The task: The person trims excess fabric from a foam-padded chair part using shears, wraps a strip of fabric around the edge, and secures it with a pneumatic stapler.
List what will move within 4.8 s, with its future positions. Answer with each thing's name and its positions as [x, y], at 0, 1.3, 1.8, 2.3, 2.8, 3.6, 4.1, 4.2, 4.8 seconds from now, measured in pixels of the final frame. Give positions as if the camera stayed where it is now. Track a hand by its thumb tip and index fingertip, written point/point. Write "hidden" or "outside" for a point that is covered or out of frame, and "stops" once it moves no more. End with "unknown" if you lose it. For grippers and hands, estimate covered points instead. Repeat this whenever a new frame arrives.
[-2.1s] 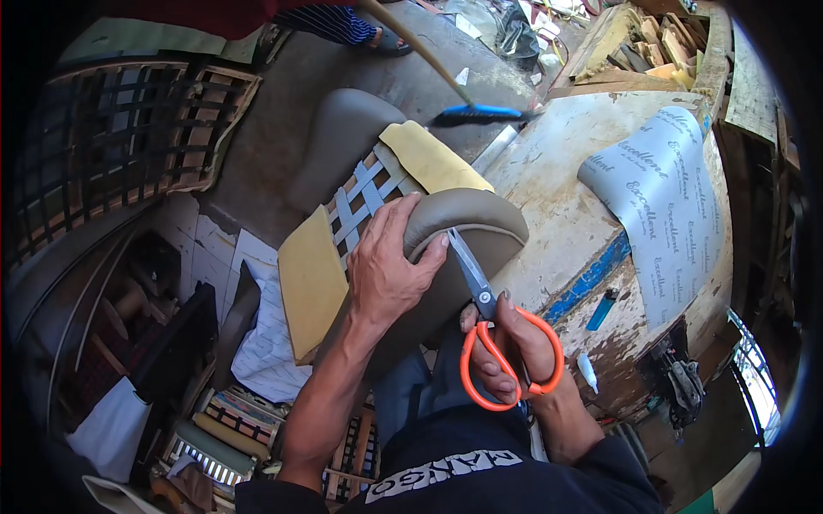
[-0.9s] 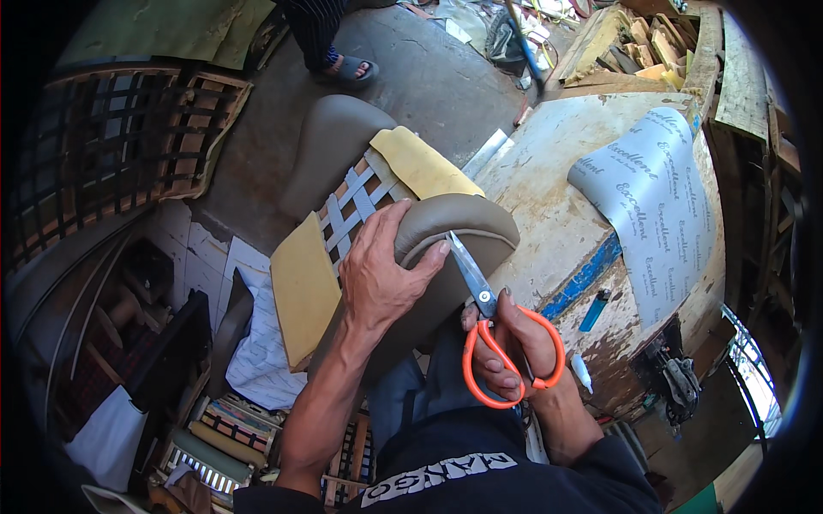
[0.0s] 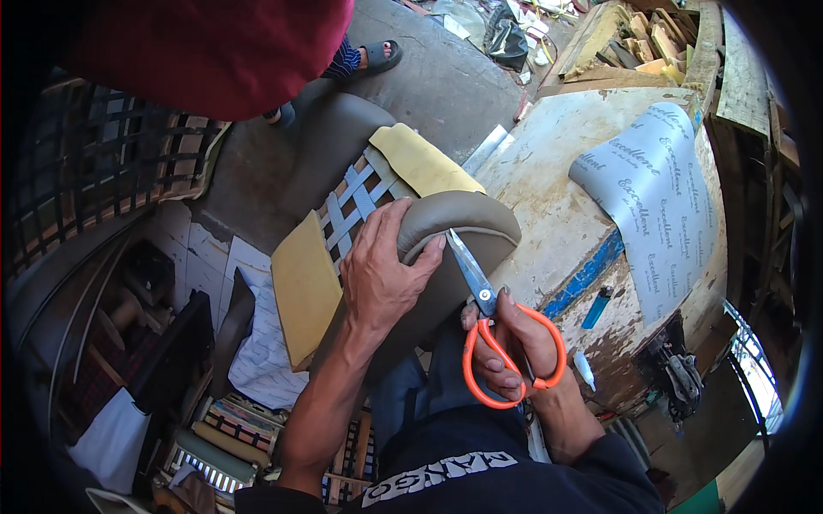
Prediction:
orange-handled shears: [490, 308] [470, 315] [531, 303] [482, 312] [490, 309] [478, 313] [466, 315] [472, 315] [488, 312]
right hand: [509, 287]/[466, 324] [472, 311]/[448, 328] [520, 314]/[501, 286] [500, 296]/[457, 329] [511, 285]/[469, 322] [490, 302]/[456, 332] [472, 313]/[446, 331] [485, 309]/[451, 333] [508, 290]/[466, 328]

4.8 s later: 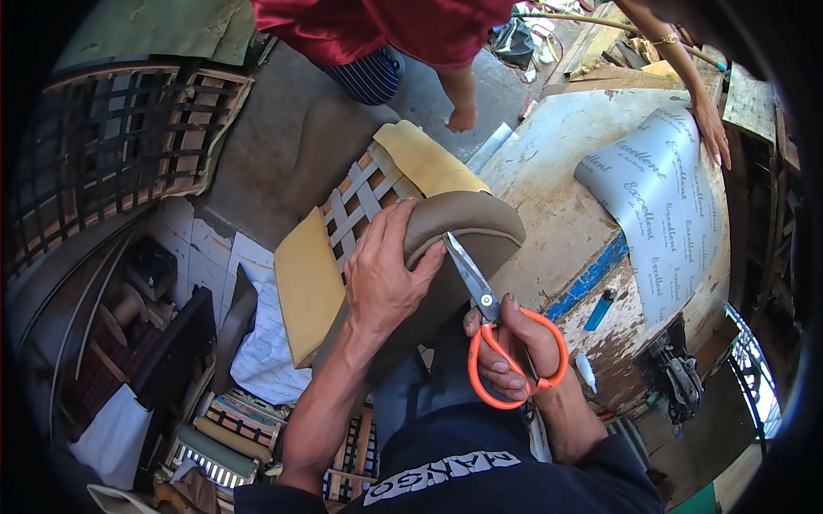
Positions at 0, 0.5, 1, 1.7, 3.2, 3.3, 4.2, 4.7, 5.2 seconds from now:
orange-handled shears: [491, 314] [492, 312] [493, 312] [492, 312] [467, 320] [466, 323] [481, 320] [490, 311] [459, 324]
right hand: [512, 292]/[470, 330] [513, 290]/[471, 328] [511, 291]/[469, 326] [513, 290]/[469, 326] [473, 317]/[445, 334] [475, 317]/[445, 336] [507, 301]/[453, 333] [514, 287]/[464, 322] [462, 321]/[432, 340]

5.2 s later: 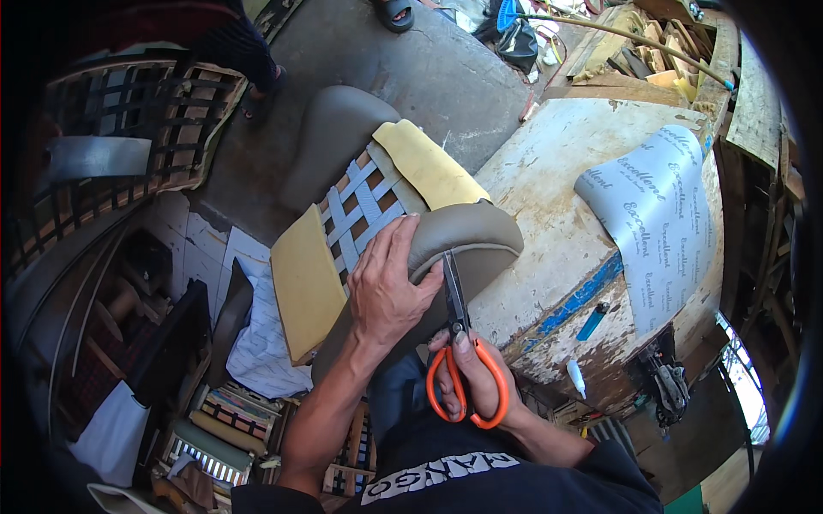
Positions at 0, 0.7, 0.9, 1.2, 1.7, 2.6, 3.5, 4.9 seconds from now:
orange-handled shears: [459, 335] [471, 332] [479, 333] [486, 333] [489, 328] [465, 328] [499, 322] [445, 335]
gray upholstered chair with yellow foam and webbing: [400, 265] [399, 266] [400, 264] [402, 263] [403, 262] [404, 261] [415, 272] [424, 271]
left hand: [436, 262]/[414, 218] [442, 259]/[415, 216] [442, 259]/[416, 216] [441, 258]/[415, 215] [437, 258]/[415, 216] [437, 258]/[414, 215] [434, 251]/[444, 246] [424, 241]/[435, 238]
right hand: [462, 334]/[432, 349] [488, 323]/[444, 343] [501, 319]/[451, 344] [504, 320]/[460, 345] [510, 310]/[466, 345] [464, 331]/[440, 338] [479, 334]/[473, 314] [464, 327]/[415, 343]

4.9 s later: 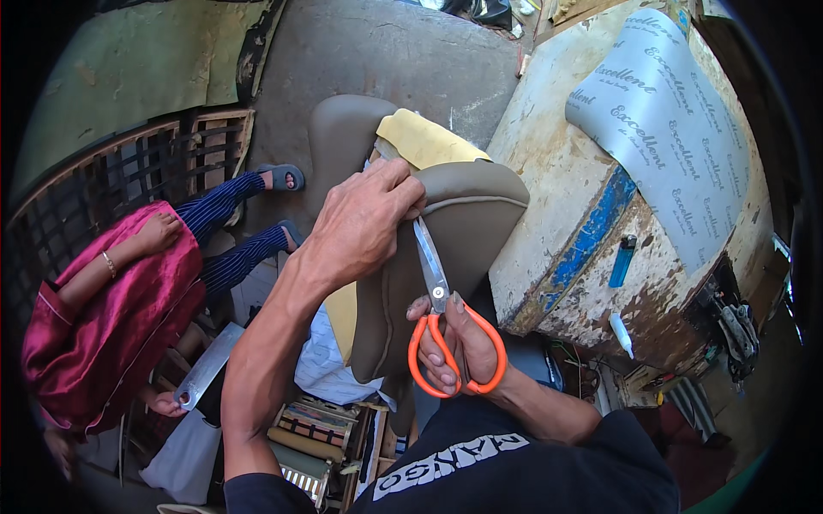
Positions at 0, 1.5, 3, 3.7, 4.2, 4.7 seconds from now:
orange-handled shears: [440, 303] [452, 298] [490, 295] [487, 280] [609, 242] [574, 297]
gray upholstered chair with yellow foam and webbing: [405, 242] [403, 243] [407, 242] [295, 257] [298, 225] [306, 230]
blue lighter: [622, 262] [622, 262] [622, 262] [622, 262] [627, 254] [631, 247]
left hand: [399, 213]/[406, 206] [405, 216]/[413, 207] [416, 217]/[398, 179] [254, 170]/[224, 153] [228, 149]/[219, 143] [251, 157]/[237, 144]
right hand: [458, 291]/[411, 316] [459, 297]/[427, 313] [480, 306]/[463, 299] [471, 302]/[495, 249] [592, 264]/[619, 237] [632, 248]/[648, 216]

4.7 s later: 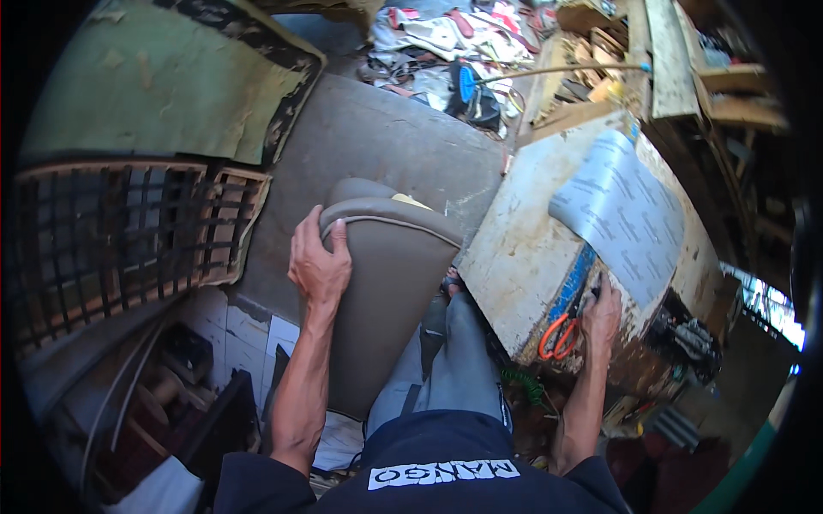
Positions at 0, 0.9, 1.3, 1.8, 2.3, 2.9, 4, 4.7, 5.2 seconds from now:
orange-handled shears: [568, 324] [568, 324] [568, 324] [568, 324] [568, 324] [568, 324] [568, 324] [568, 324] [500, 235]
gray upholstered chair with yellow foam and webbing: [373, 289] [328, 285] [329, 273] [333, 275] [338, 278] [348, 282] [343, 285] [365, 302] [366, 309]
blue lighter: [595, 296] [360, 217] [357, 212] [355, 214] [358, 211] [394, 228] [385, 240] [606, 303] [605, 306]
left hand: [334, 223]/[316, 210] [337, 233]/[319, 215] [326, 237]/[313, 217] [321, 247]/[318, 228] [333, 252]/[328, 231] [360, 268]/[360, 234] [369, 262]/[353, 236] [390, 248]/[359, 217] [370, 235]/[361, 219]
right hand: [596, 295]/[605, 272] [379, 226]/[365, 210] [369, 221]/[362, 211] [369, 225]/[367, 213] [378, 223]/[363, 206] [408, 236]/[400, 216] [401, 239]/[403, 227] [588, 279]/[600, 287] [506, 232]/[503, 224]

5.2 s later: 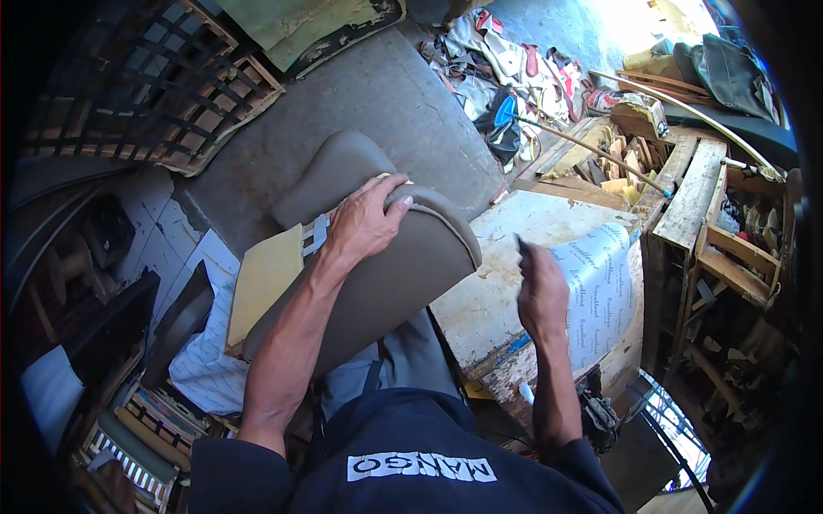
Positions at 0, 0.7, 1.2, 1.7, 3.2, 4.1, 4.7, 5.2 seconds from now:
orange-handled shears: [527, 263] [483, 199] [491, 200] [489, 208] stops
gray upholstered chair with yellow foam and webbing: [360, 267] [364, 257] [367, 253] [367, 250] [370, 247] stops
left hand: [406, 199]/[400, 179] [410, 213]/[399, 176] [413, 215]/[400, 179] [420, 224]/[404, 188] stops
right hand: [523, 262]/[523, 254] [450, 210]/[449, 202] [454, 214]/[451, 206] [451, 221]/[451, 212] stops

